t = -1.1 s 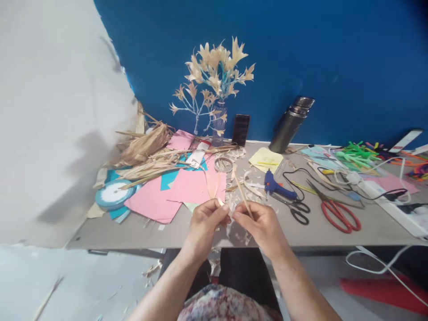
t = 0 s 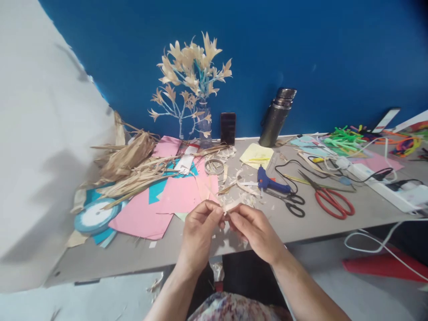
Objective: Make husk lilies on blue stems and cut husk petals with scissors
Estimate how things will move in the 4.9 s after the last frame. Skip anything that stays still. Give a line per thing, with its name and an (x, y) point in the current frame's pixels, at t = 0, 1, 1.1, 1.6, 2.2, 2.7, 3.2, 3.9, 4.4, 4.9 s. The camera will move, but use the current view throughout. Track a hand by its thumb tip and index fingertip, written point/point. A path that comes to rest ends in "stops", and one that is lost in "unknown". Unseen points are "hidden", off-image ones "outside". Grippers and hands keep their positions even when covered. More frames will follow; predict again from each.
small pale husk petal strip: (225, 211) (227, 221) (233, 226) (221, 218) (197, 210) (230, 190) (230, 165) (230, 170) (238, 171) (221, 161)
long flat pale stick: (234, 205) (231, 209) (232, 210) (262, 206) (302, 201) (307, 154) (304, 162) stops
left hand: (223, 208)/(221, 220) (223, 223)/(223, 232) (224, 226)/(223, 235) (213, 217)/(211, 229) (195, 214)/(187, 226) (223, 186)/(217, 199) (220, 156)/(213, 163) (230, 175)/(229, 181) (235, 177)/(229, 180) (223, 166)/(218, 168)
right hand: (232, 211)/(228, 224) (236, 217)/(241, 245) (241, 220)/(246, 248) (250, 210)/(240, 222) (311, 196)/(309, 224) (293, 145)/(293, 148) (238, 173)/(239, 181) (235, 169)/(235, 179) (248, 161)/(249, 167) (286, 192)/(285, 199)

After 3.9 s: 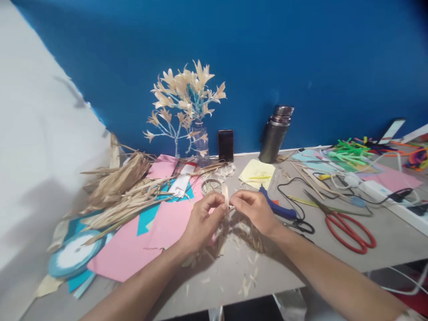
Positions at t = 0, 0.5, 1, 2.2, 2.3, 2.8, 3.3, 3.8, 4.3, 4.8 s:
small pale husk petal strip: (226, 198) (236, 199) (217, 186) (213, 182) (212, 181) (215, 185) (215, 187) (216, 187) (224, 192) (219, 191)
black-handled scissors: (299, 226) (299, 226) (291, 224) (241, 205) (233, 202) (230, 208) (229, 208) (229, 208) (244, 192) (232, 206)
left hand: (227, 204)/(226, 211) (233, 206)/(227, 209) (219, 192)/(215, 193) (216, 194)/(211, 197) (215, 193)/(210, 195) (218, 193)/(213, 196) (218, 193)/(213, 197) (219, 195)/(213, 197) (224, 200)/(217, 196) (220, 197)/(215, 198)
right hand: (232, 198)/(232, 208) (247, 188)/(248, 193) (294, 221)/(293, 228) (238, 211)/(238, 223) (228, 205)/(228, 219) (221, 211)/(222, 223) (222, 213)/(225, 225) (223, 214)/(229, 227) (228, 200)/(230, 200) (226, 208)/(223, 220)

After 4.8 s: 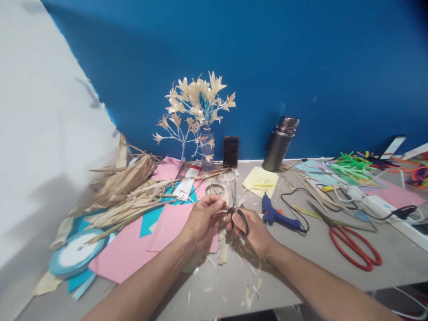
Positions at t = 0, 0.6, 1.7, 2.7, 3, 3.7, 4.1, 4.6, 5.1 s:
small pale husk petal strip: (225, 196) (222, 196) (222, 196) (223, 195) (223, 195) (211, 206) (210, 213) stops
black-handled scissors: (235, 212) (230, 219) (228, 220) (230, 219) (232, 217) (241, 233) (240, 234) stops
left hand: (227, 202)/(221, 203) (227, 201)/(222, 206) (227, 201)/(221, 207) (228, 202)/(221, 207) (226, 201)/(220, 205) (208, 205)/(204, 199) (207, 210)/(204, 204) stops
right hand: (232, 213)/(227, 226) (228, 223)/(226, 235) (224, 226)/(226, 235) (225, 225)/(228, 238) (230, 219)/(227, 233) (245, 239)/(242, 250) (241, 248)/(243, 253) (241, 250)/(244, 255) (238, 252)/(244, 256)

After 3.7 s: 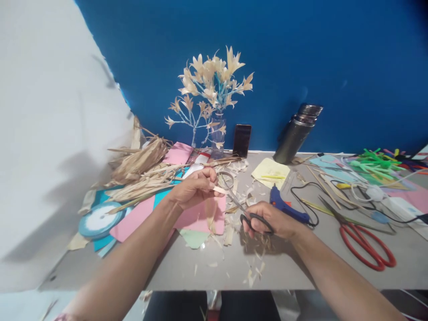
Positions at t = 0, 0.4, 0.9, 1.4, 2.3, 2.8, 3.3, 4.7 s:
small pale husk petal strip: (219, 190) (218, 196) (218, 197) (217, 196) (224, 182) (231, 178) (230, 177) (217, 169)
black-handled scissors: (248, 218) (246, 218) (246, 220) (245, 220) (251, 201) (246, 203) hidden (244, 207)
left hand: (217, 188)/(213, 182) (216, 193)/(213, 187) (216, 194)/(214, 188) (215, 193)/(213, 188) (219, 182)/(217, 178) (231, 186)/(227, 183) (230, 182)/(224, 184) (218, 173)/(215, 175)
right hand: (252, 223)/(247, 234) (247, 231)/(248, 237) (247, 233)/(249, 239) (244, 235)/(249, 239) (252, 204)/(241, 216) (244, 207)/(236, 213) unknown

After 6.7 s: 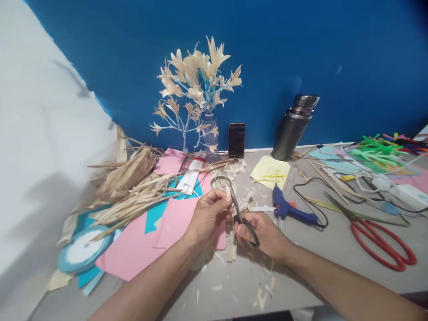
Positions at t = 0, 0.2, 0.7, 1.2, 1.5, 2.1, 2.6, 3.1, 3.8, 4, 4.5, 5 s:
small pale husk petal strip: (229, 198) (229, 197) (229, 198) (229, 198) (230, 199) (230, 199) (230, 198) (229, 199) (230, 198) (230, 198) (231, 199) (239, 210)
black-handled scissors: (241, 221) (241, 221) (241, 221) (240, 221) (242, 221) (241, 220) (241, 221) (240, 222) (240, 223) (240, 223) (242, 219) (260, 202)
left hand: (236, 199)/(226, 201) (235, 200)/(227, 203) (235, 200)/(226, 203) (236, 201)/(227, 204) (234, 201)/(226, 205) (234, 202)/(226, 204) (235, 201)/(226, 204) (234, 199)/(226, 204) (235, 199)/(227, 204) (235, 199)/(226, 204) (235, 200)/(227, 204) (237, 214)/(232, 210)
right hand: (237, 227)/(241, 240) (237, 228)/(242, 241) (236, 229)/(242, 242) (237, 230)/(244, 244) (239, 227)/(244, 245) (239, 227)/(243, 244) (239, 226)/(242, 244) (234, 230)/(240, 240) (231, 230)/(242, 239) (232, 230)/(241, 240) (232, 226)/(242, 237) (251, 207)/(246, 209)

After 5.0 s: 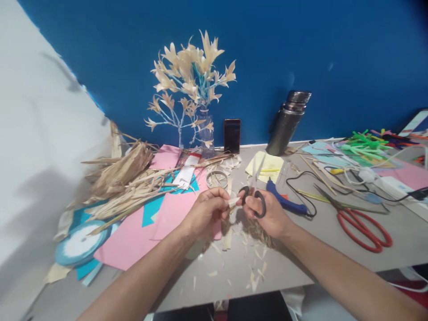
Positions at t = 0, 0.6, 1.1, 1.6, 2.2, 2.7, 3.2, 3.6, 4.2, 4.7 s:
small pale husk petal strip: (233, 202) (236, 202) (230, 203) (217, 191) (217, 191) (216, 190) (216, 188) (218, 187) (235, 203) (238, 200)
black-handled scissors: (253, 193) (255, 194) (248, 201) (237, 217) (237, 217) (237, 217) (236, 215) (236, 213) (253, 196) (258, 189)
left hand: (231, 205)/(227, 202) (236, 205)/(229, 206) (231, 200)/(226, 202) (219, 188)/(215, 194) (218, 188)/(215, 196) (217, 188)/(215, 196) (218, 186)/(217, 195) (219, 184)/(217, 192) (233, 199)/(228, 202) (235, 206)/(229, 206)
right hand: (244, 199)/(240, 201) (240, 207)/(243, 200) (235, 207)/(239, 210) (233, 223)/(235, 237) (233, 223)/(236, 238) (231, 224)/(239, 238) (231, 223)/(241, 236) (232, 220)/(243, 235) (237, 205)/(241, 202) (244, 198)/(245, 196)

